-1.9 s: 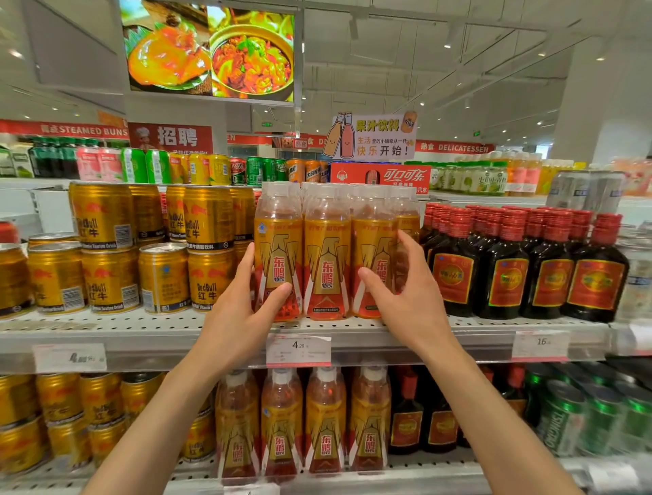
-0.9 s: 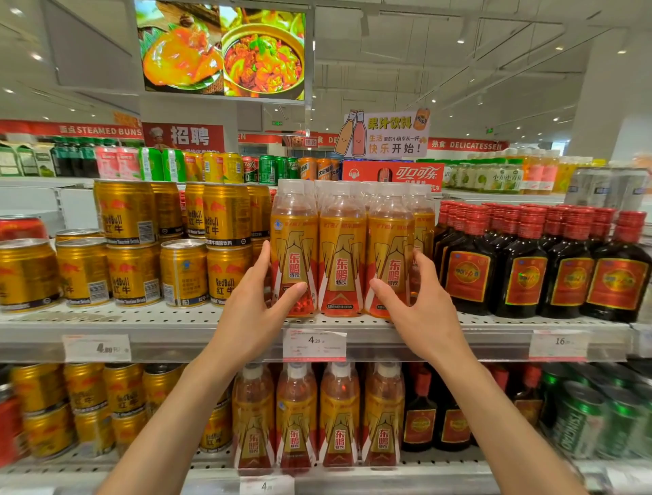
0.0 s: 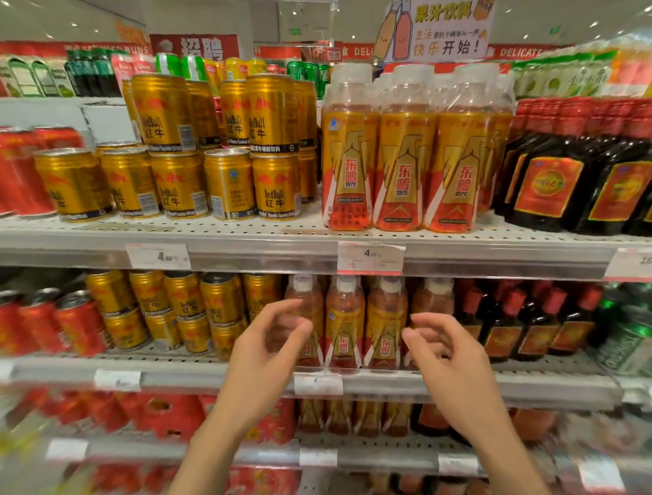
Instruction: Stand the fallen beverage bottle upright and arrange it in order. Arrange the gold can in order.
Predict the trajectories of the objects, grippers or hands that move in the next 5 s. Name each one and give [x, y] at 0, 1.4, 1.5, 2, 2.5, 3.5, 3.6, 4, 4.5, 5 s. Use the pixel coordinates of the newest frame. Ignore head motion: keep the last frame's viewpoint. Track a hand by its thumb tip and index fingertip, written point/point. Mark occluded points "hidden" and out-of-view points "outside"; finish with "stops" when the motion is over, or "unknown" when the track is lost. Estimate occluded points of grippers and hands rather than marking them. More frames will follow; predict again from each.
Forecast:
gold Red Bull can: [73, 184] [73, 184] [73, 184] [73, 184] [73, 184] [73, 184] [73, 184] [73, 184] [80, 186] [87, 189]
gold Red Bull can: [130, 182] [130, 182] [130, 182] [133, 186] [136, 190] [132, 188] [132, 188] [127, 188] [103, 179] [105, 181]
left hand: [308, 323]/[307, 303] [119, 207]/[116, 178] [133, 186]/[120, 150] [170, 140]/[127, 82] [178, 153]/[140, 89] [182, 172]/[160, 105] [183, 171]/[161, 106] [187, 167]/[163, 103] [94, 157]/[91, 122] [67, 184]/[58, 152]
right hand: [407, 331]/[410, 320] [214, 189]/[227, 181] [222, 165]/[242, 148] [237, 140]/[298, 102] [237, 156]/[296, 102] [189, 175]/[223, 133] [190, 176]/[227, 139] [197, 178]/[225, 146] [160, 192]/[168, 185] [90, 167]/[107, 138]

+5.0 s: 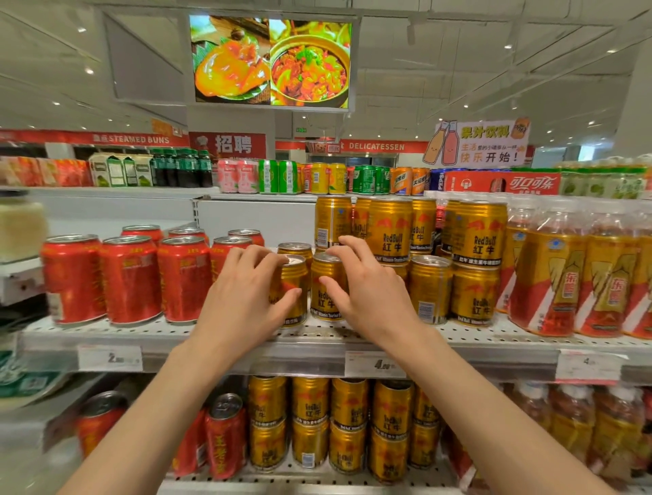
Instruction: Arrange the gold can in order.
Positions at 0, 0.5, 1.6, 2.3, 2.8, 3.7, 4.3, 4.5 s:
gold Red Bull can: [288, 290] [288, 290] [293, 260] [297, 286] [300, 286] [302, 286] [294, 280] [294, 280]
left hand: [300, 290]/[284, 259] [302, 286]/[291, 256] [307, 267]/[269, 212] [311, 291]/[286, 239] [295, 248]/[270, 235] [292, 241]/[280, 236] [382, 247]/[351, 203] [412, 250]/[370, 195]
right hand: [321, 275]/[329, 247] [332, 271]/[333, 257] [347, 296]/[359, 259] [328, 297]/[355, 245] [332, 296]/[354, 248] [334, 296]/[353, 246] [449, 270]/[467, 257] [469, 264]/[514, 235]

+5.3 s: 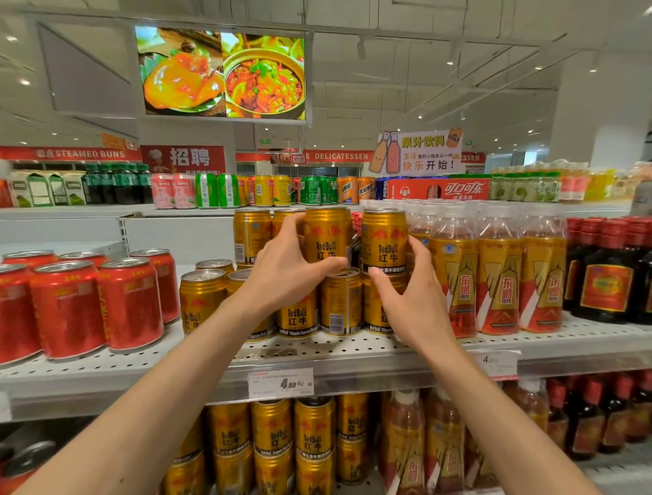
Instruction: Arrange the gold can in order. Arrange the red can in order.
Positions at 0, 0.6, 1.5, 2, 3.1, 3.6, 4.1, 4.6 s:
left hand: [348, 256]/[307, 208] [355, 284]/[319, 212] [363, 287]/[324, 227] [333, 289]/[317, 244] outside outside outside outside
right hand: [374, 266]/[411, 232] [374, 267]/[413, 230] [370, 288]/[412, 241] [386, 311]/[410, 273] outside outside/[111, 479] [5, 377]/[17, 354] outside

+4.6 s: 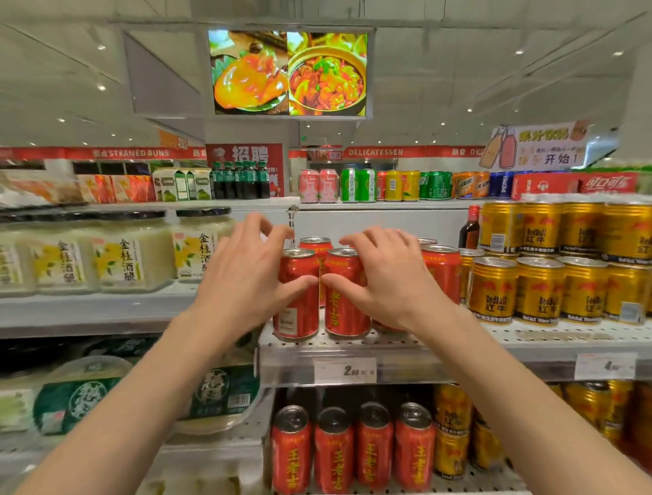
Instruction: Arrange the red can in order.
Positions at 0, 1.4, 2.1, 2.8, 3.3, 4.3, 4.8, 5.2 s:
red Wanglaoji can: [367, 266] [367, 266] [367, 266] [367, 266] [367, 266] [364, 260] [347, 261] [342, 264]
left hand: [320, 277]/[291, 232] [368, 281]/[348, 241] [369, 279]/[349, 244] [367, 280]/[346, 248] [356, 255]/[344, 243] [330, 248]/[323, 237] [311, 247]/[315, 240] [317, 235]/[319, 240]
right hand: [322, 275]/[340, 243] [376, 270]/[383, 242] [389, 265]/[389, 238] [430, 271]/[428, 241] [432, 253]/[429, 234] [356, 244]/[359, 239] [346, 241]/[342, 239] [348, 229]/[342, 227]

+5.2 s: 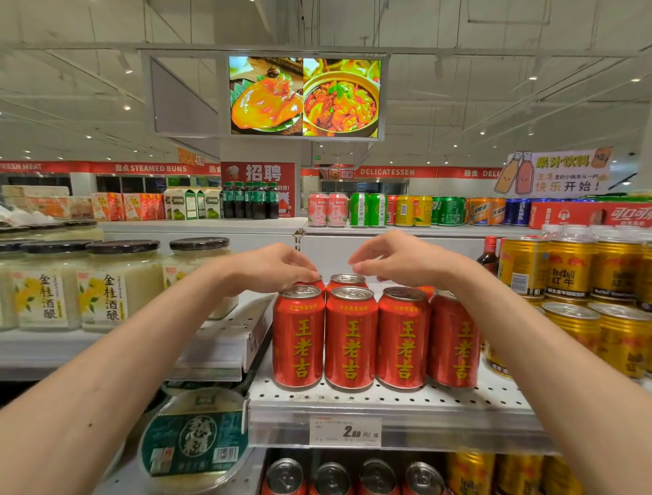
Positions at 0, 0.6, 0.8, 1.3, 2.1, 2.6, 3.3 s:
red Wanglaoji can: [306, 300] hidden hidden hidden hidden hidden [315, 314]
red Wanglaoji can: [420, 303] [433, 302] [416, 299] [396, 303] stops
left hand: [320, 271]/[322, 275] [371, 283]/[373, 280] [373, 283]/[370, 280] [373, 284]/[371, 281] [361, 299]/[335, 284] [370, 344]/[340, 283] [366, 349]/[346, 292]
right hand: [354, 265]/[348, 262] [414, 286]/[419, 273] [401, 281]/[405, 274] [385, 275]/[391, 278] [431, 286]/[443, 253] [435, 343]/[469, 286] [447, 365]/[487, 302]

